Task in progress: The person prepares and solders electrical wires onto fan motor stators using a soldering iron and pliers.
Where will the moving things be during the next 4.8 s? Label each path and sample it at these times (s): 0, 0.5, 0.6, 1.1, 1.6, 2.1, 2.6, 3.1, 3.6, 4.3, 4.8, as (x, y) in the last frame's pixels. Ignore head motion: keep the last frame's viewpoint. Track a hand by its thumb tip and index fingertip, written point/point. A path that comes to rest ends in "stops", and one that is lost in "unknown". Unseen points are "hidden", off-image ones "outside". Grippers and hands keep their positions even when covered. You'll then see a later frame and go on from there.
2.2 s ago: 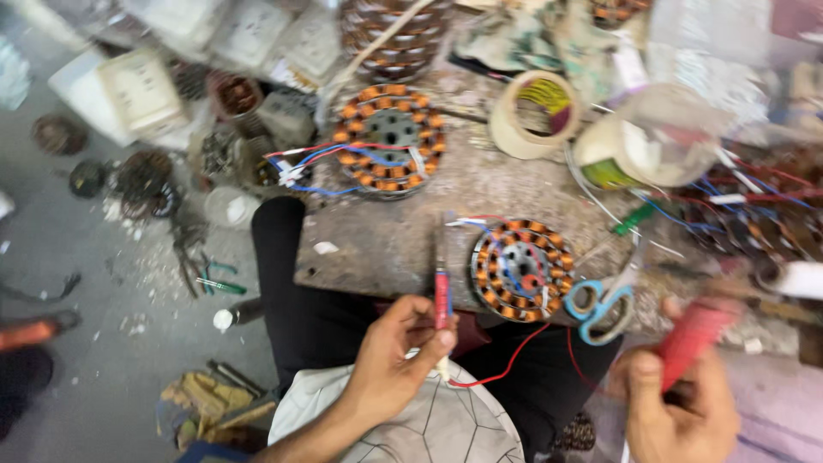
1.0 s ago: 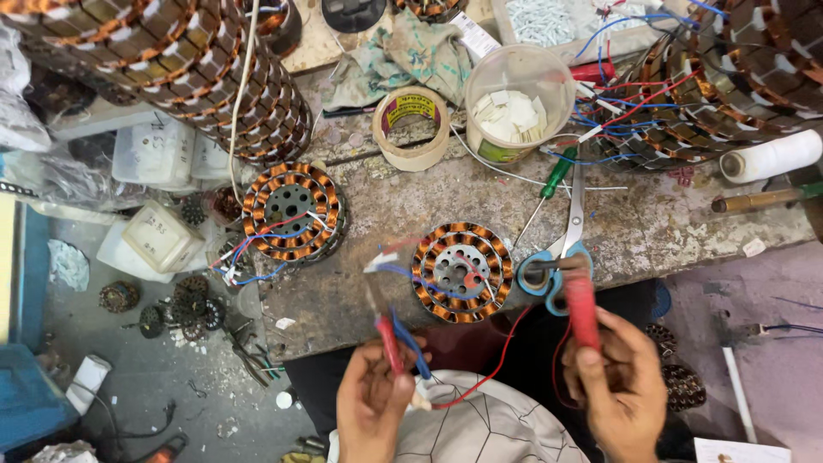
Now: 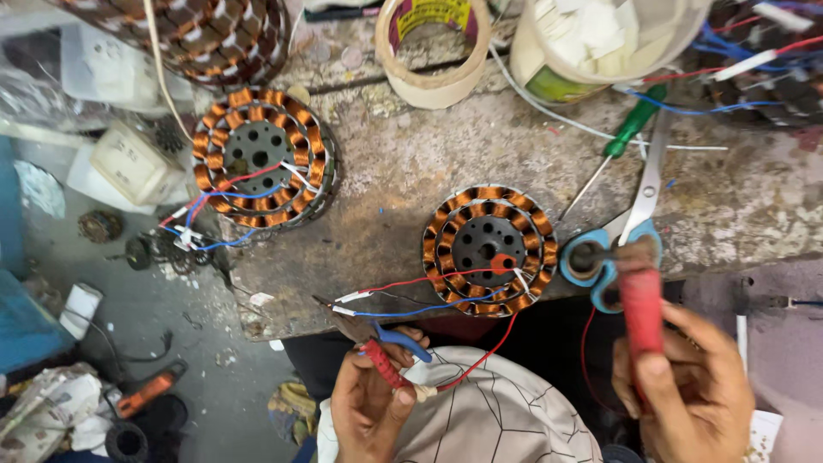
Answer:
pliers with red and blue handles: (370, 341) (384, 363) (386, 368) (369, 375) (345, 394) (351, 411) (350, 412) (345, 393) (374, 360) stops
red-handled soldering iron: (642, 313) (656, 332) (643, 318) (634, 292) (625, 283) (621, 278) (622, 285) (622, 298) (613, 334) (445, 295) (452, 313)
copper-wound fan stator with lead wires: (490, 251) (497, 261) (497, 261) (499, 256) (496, 252) (498, 255) (500, 257) (500, 257) (505, 259) (456, 259) (447, 262)
left hand: (413, 389)/(391, 363) (421, 401)/(395, 360) (423, 399)/(404, 367) (412, 417)/(386, 361) (407, 437)/(384, 411) (403, 452)/(392, 425) (409, 444)/(389, 425) (404, 417)/(388, 399) (398, 414)/(397, 381) (385, 438)/(403, 392) (382, 439)/(390, 402)
right hand: (651, 366)/(667, 312) (562, 302)/(625, 324) (555, 287)/(617, 305) (548, 275)/(605, 292) (553, 264)/(609, 273) (556, 257)/(601, 265) (553, 266)/(599, 270) (573, 291)/(625, 269) (531, 340)/(579, 316) (399, 333)/(424, 306) (391, 338)/(412, 331)

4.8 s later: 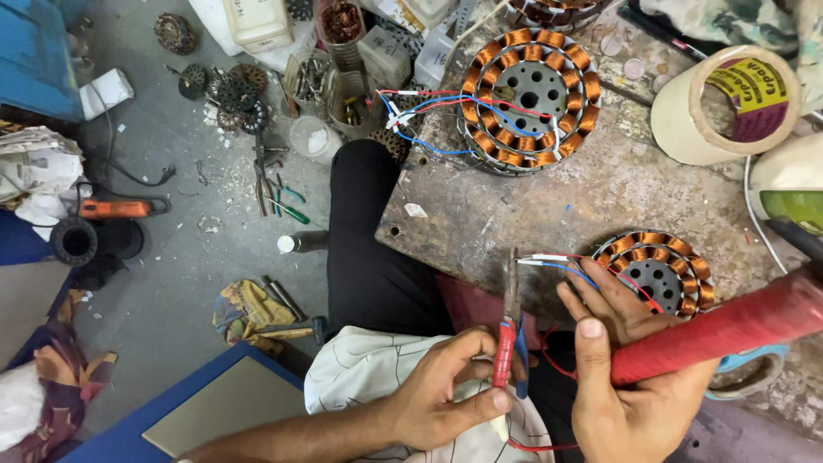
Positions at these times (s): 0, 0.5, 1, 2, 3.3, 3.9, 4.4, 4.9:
pliers with red and blue handles: (511, 327) (514, 323) (510, 309) (487, 312) (467, 306) (469, 313) (489, 317) (490, 314)
red-handled soldering iron: (720, 331) (727, 333) (798, 441) (760, 420) outside (734, 415) (711, 401) (704, 398)
copper-wound fan stator with lead wires: (652, 282) (651, 278) (641, 295) stops
left hand: (507, 401)/(509, 372) (511, 393)/(511, 370) (509, 376)/(511, 346) (495, 378)/(487, 340) (474, 367)/(468, 340) (479, 374)/(472, 347) (502, 381)/(494, 351) (503, 380)/(493, 350)
right hand: (594, 319)/(645, 325) (600, 312)/(652, 318) outside/(815, 442) (734, 444)/(782, 415) outside (704, 424)/(759, 413) (686, 418)/(736, 404) (680, 414)/(732, 399)

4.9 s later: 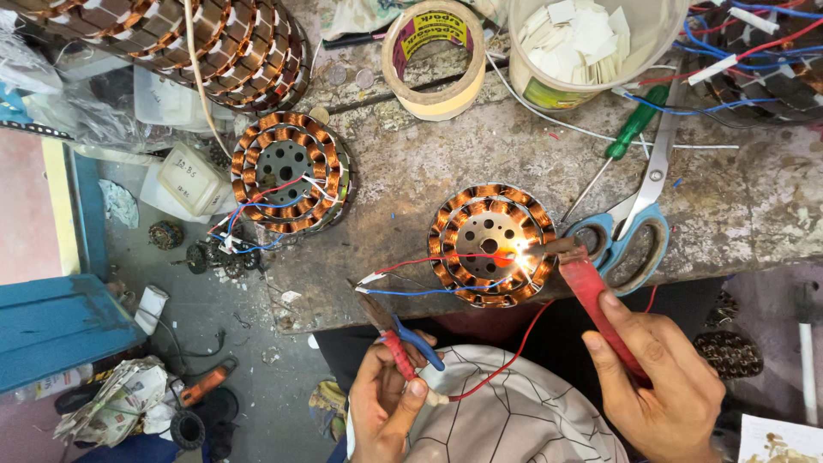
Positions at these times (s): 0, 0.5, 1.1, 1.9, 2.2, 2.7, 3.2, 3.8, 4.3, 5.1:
pliers with red and blue handles: (392, 332) (390, 331) (379, 336) (387, 339) (388, 340) (387, 342) (374, 358) (373, 358) (377, 356) (381, 352)
red-handled soldering iron: (598, 306) (755, 429) (670, 388) (593, 349) (592, 347) (588, 350) (575, 352) (575, 348) (575, 344) (592, 372)
left hand: (424, 383)/(413, 359) (423, 380)/(411, 359) (412, 381)/(399, 365) (422, 383)/(403, 369) (423, 383)/(403, 367) (419, 382)/(400, 367) (371, 373)/(398, 390) (376, 374)/(399, 387) (374, 370)/(399, 382) (407, 396)/(396, 379)
right hand: (590, 331)/(615, 295) (695, 403)/(685, 376) (639, 369)/(658, 362) (586, 374)/(612, 345) (585, 372)/(609, 341) (583, 375)/(606, 354) (574, 374)/(591, 352) (579, 371)/(594, 350) (573, 373)/(595, 342) (615, 381)/(631, 351)

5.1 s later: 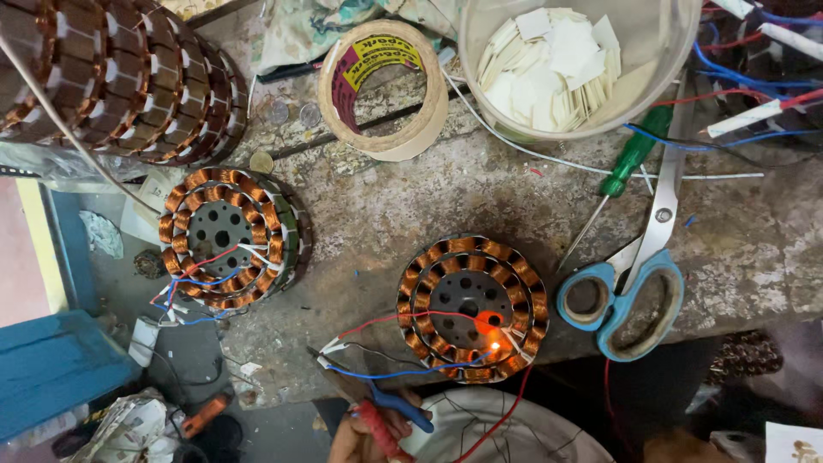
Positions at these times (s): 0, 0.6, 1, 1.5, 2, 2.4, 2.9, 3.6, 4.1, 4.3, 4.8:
pliers with red and blue handles: (366, 400) (370, 399) (378, 390) (381, 388) (380, 386) (380, 385) (382, 382) stops
red-handled soldering iron: (600, 411) (613, 422) (615, 417) (639, 421) (680, 432) (654, 415) (647, 417) (736, 457) (633, 422) stops
left hand: (396, 450)/(384, 430) (408, 453)/(394, 429) (414, 452)/(399, 417) (411, 452)/(402, 422) (409, 452)/(403, 422) stops
right hand: (625, 423)/(643, 390) (622, 440)/(632, 416) (609, 433)/(636, 415) (631, 430)/(664, 418) (652, 441)/(692, 446) (646, 438)/(677, 426) (637, 440)/(664, 428) (669, 450)/(726, 452) (624, 439)/(652, 429) (622, 438)/(635, 436) (621, 441)/(648, 428)

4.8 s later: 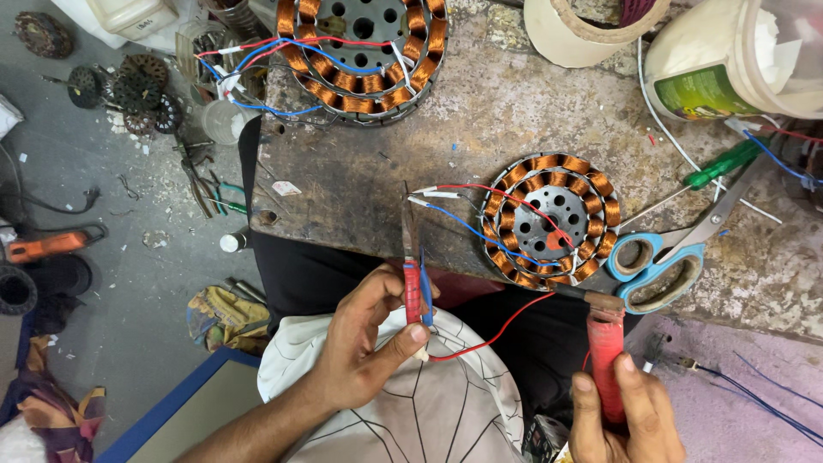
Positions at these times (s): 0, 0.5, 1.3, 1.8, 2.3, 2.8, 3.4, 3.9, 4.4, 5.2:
red-handled soldering iron: (607, 355) (606, 356) (606, 356) (691, 406) (596, 355) (594, 355) (596, 356) (594, 355) (597, 356) (695, 390)
right hand: (586, 372)/(629, 359) (587, 370)/(592, 377) (591, 372)/(586, 380) (623, 388)/(671, 384) (575, 369)/(616, 356) (579, 367)/(594, 367) (575, 370)/(596, 371) (575, 367)/(622, 351) (579, 363)/(598, 366) (630, 405)/(667, 384)

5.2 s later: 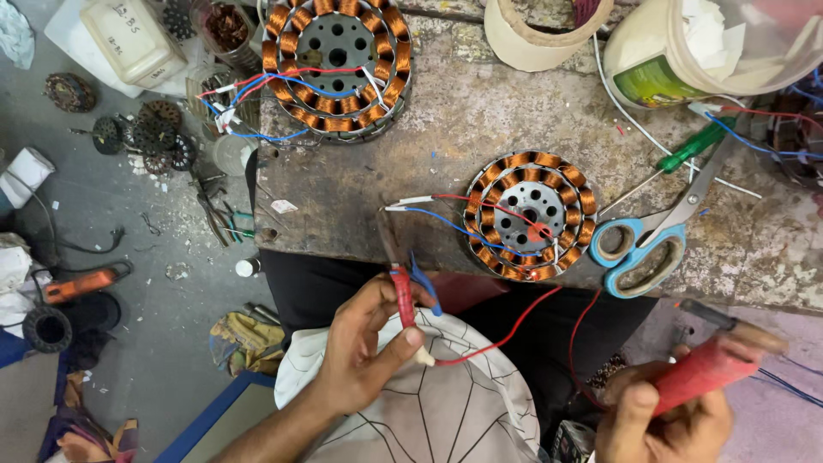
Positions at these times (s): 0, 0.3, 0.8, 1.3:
pliers with red and blue handles: (403, 273) (402, 279) (393, 279) (434, 328)
red-handled soldering iron: (697, 370) (694, 381) (666, 398) (653, 421)
left hand: (422, 333)/(421, 304) (426, 346)/(425, 317) (429, 344)/(425, 318) (466, 400)/(451, 369)
right hand: (633, 390)/(671, 367) (626, 373)/(659, 360) (596, 372)/(634, 366) (562, 397)/(572, 390)

